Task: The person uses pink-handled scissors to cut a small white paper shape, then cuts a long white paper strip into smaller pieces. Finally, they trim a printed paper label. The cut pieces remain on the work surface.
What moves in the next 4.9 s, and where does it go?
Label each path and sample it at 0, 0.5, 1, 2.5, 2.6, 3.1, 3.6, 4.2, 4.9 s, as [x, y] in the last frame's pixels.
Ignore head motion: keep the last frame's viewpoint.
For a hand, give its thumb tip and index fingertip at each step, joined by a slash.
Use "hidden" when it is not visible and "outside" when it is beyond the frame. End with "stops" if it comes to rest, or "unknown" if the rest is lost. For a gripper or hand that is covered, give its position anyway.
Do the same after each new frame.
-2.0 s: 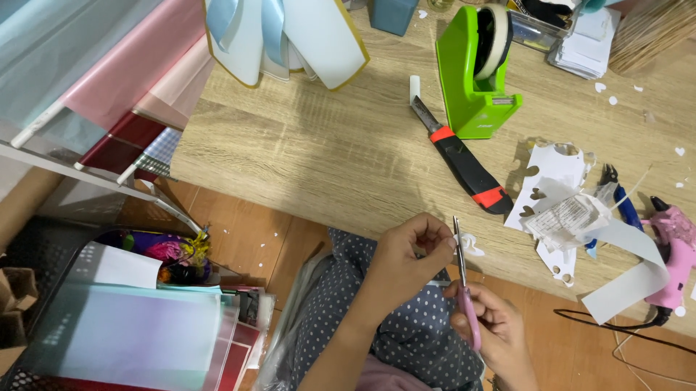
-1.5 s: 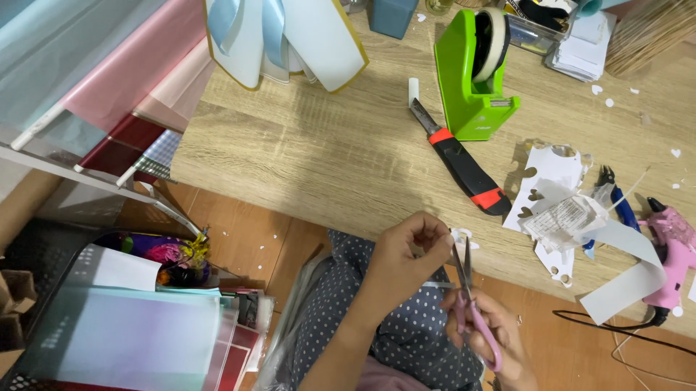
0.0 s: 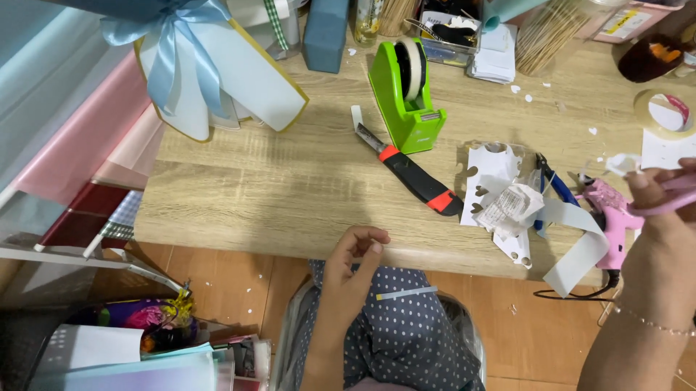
pink-handled scissors: [672, 195] [663, 203] outside [405, 273] [399, 276] [404, 287] [405, 288] [406, 292] [406, 300]
long white paper strip with gold tip: [589, 237] [589, 237] [615, 239] [364, 173] [367, 182] [360, 202] [360, 204] [355, 206] [364, 209]
left hand: [378, 243]/[387, 239] [373, 242]/[383, 237] [397, 241]/[406, 240] [371, 197]/[374, 178] [376, 218]/[375, 198] [378, 243]/[374, 221] [377, 244]/[373, 224] [364, 226]/[372, 233] [364, 220]/[365, 247]
right hand: [630, 177]/[673, 157] [616, 223]/[642, 207] [651, 232]/[691, 215] [408, 308]/[381, 286] [402, 306]/[380, 288] [400, 310]/[390, 295] [400, 315]/[391, 300] [401, 321]/[396, 300] [399, 326]/[393, 313]

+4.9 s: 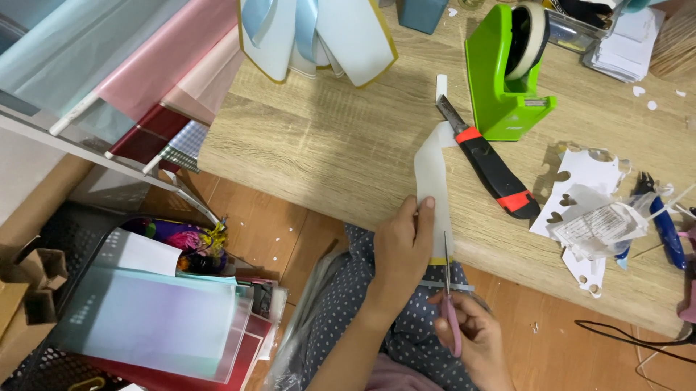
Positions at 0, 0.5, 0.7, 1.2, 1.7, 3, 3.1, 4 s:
pink-handled scissors: [448, 295] [448, 285] [447, 282] [446, 280] [448, 284] [457, 280] [457, 280] [462, 290]
long white paper strip with gold tip: [433, 191] [438, 199] [435, 198] [433, 198] [433, 200] [445, 211] [445, 211] [450, 220]
left hand: [431, 203]/[425, 231] [437, 218]/[432, 238] [435, 218]/[432, 236] [433, 216]/[429, 235] [435, 211]/[426, 238] [443, 225]/[433, 251] [443, 225]/[431, 251] [451, 217]/[436, 244]
right hand: [436, 319]/[431, 304] [441, 307]/[428, 289] [439, 307]/[427, 288] [435, 305]/[431, 286] [434, 311]/[432, 296] [444, 304]/[441, 299] [443, 301]/[440, 292] [447, 314]/[447, 306]

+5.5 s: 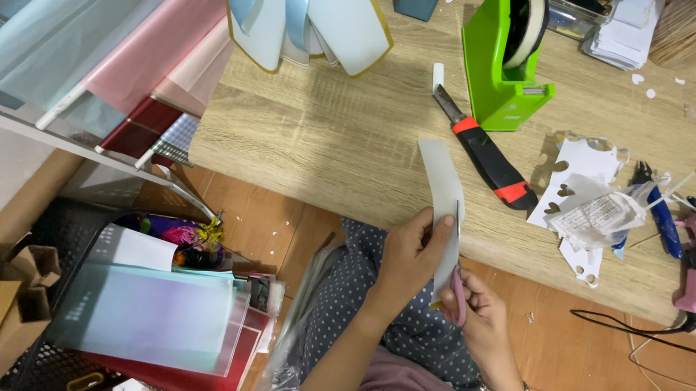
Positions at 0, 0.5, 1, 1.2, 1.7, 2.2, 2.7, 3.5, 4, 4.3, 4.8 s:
long white paper strip with gold tip: [447, 217] [447, 225] [450, 240] [449, 245] [448, 246] [450, 243] [441, 252] [444, 249] [446, 251] [440, 256] [449, 252]
left hand: [449, 219]/[438, 246] [449, 204]/[437, 225] [456, 221]/[445, 241] [456, 225]/[444, 246] [454, 224]/[443, 243] [458, 226]/[439, 246] [444, 210]/[439, 226] [451, 221]/[440, 241] [455, 221]/[438, 242] [442, 205]/[437, 223] [456, 220]/[439, 243]
right hand: [445, 291]/[442, 272] [444, 301]/[444, 281] [451, 294]/[457, 299] [453, 289]/[455, 288] [448, 282]/[451, 290] [446, 284]/[445, 267] [438, 302]/[442, 282] [444, 288]/[443, 267] [443, 286]/[443, 264] [439, 296]/[444, 274] [451, 287]/[450, 284]

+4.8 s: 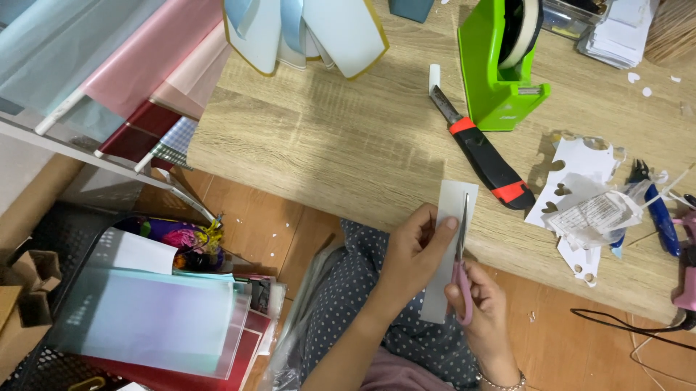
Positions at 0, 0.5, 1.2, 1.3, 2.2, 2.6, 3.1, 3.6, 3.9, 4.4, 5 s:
pink-handled scissors: [460, 262] [460, 259] [492, 159] [488, 153] [479, 259] [450, 283] [452, 277] [452, 275] [454, 280] [451, 279] [450, 269]
long white paper strip with gold tip: [447, 253] [447, 254] [471, 179] [468, 177] [423, 171] [422, 171] [423, 172] [424, 171] [429, 173] [444, 182] [447, 188]
left hand: [454, 220]/[436, 244] [454, 221]/[440, 243] [444, 250]/[442, 255] [447, 252]/[444, 257] [436, 221]/[420, 242] [441, 220]/[420, 244] [443, 222]/[427, 245] [446, 222]/[428, 244] [448, 219]/[437, 237] [447, 226]/[433, 245] [449, 234]/[433, 253]
right hand: [449, 288]/[449, 285] [445, 282]/[443, 269] [470, 186]/[466, 174] [468, 177]/[463, 170] [484, 285]/[446, 271] [449, 314]/[430, 295] [443, 302]/[432, 290] [439, 299]/[432, 289] [440, 306]/[435, 293] [444, 301]/[433, 289] [441, 287]/[431, 280]

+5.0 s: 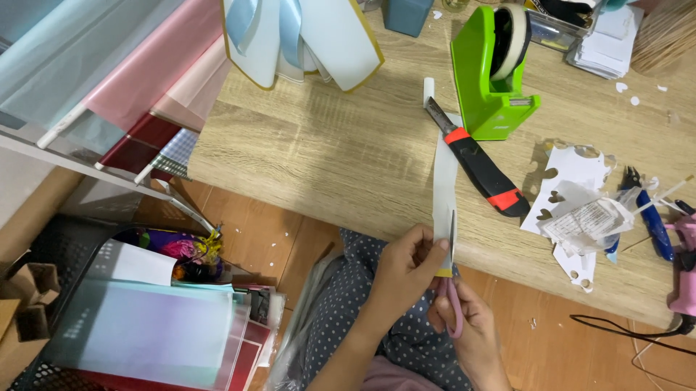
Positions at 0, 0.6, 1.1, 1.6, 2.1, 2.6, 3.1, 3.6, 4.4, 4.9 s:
pink-handled scissors: [449, 277] [450, 291] [448, 292] [450, 280] [450, 279] [440, 295] [439, 287] [441, 280] [438, 284] [443, 273]
long white paper strip with gold tip: [444, 198] [442, 206] [439, 215] [442, 220] [445, 221] [426, 243] [428, 247] [431, 252] [428, 259] [432, 259]
left hand: [446, 243]/[431, 261] [445, 224]/[439, 243] [438, 233]/[430, 254] [444, 242]/[437, 259] [445, 242]/[434, 260] [427, 217]/[424, 235] [432, 228]/[425, 243] [434, 231]/[426, 244] [432, 224]/[427, 237] [437, 228]/[429, 242]
right hand: [440, 295]/[430, 289] [436, 312]/[429, 302] [437, 312]/[438, 321] [439, 298]/[438, 306] [436, 298]/[432, 300] [430, 319]/[430, 309] [430, 308]/[443, 320] [430, 300]/[430, 300] [428, 307]/[430, 309] [433, 292]/[436, 298]

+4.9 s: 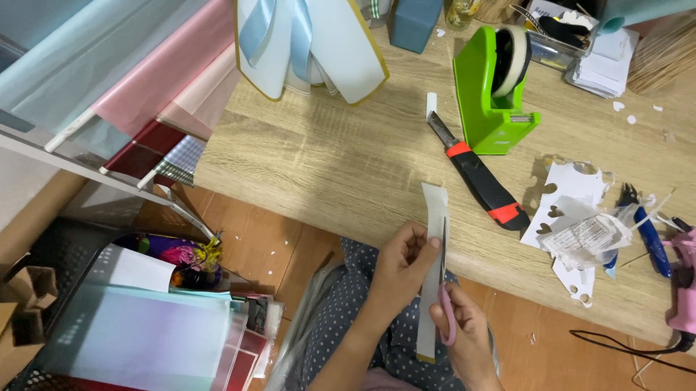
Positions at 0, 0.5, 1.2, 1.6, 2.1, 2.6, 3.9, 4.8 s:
pink-handled scissors: [443, 285] [439, 287] [441, 288] [443, 285] [441, 287] [441, 286] [492, 187] [451, 295]
long white paper strip with gold tip: [433, 270] [429, 270] [430, 273] [435, 268] [435, 269] [434, 262] [474, 190] [416, 187]
left hand: [438, 240]/[429, 254] [437, 235]/[428, 243] [432, 238]/[429, 248] [432, 241]/[428, 251] [435, 241]/[427, 251] [435, 234]/[432, 243] [431, 277]/[433, 281] [423, 244]/[419, 255]
right hand: [433, 303]/[436, 310] [429, 312]/[431, 288] [431, 310]/[429, 300] [431, 306]/[428, 291] [428, 307]/[424, 293] [430, 307]/[428, 302] [469, 218]/[472, 226] [454, 323]/[428, 309]

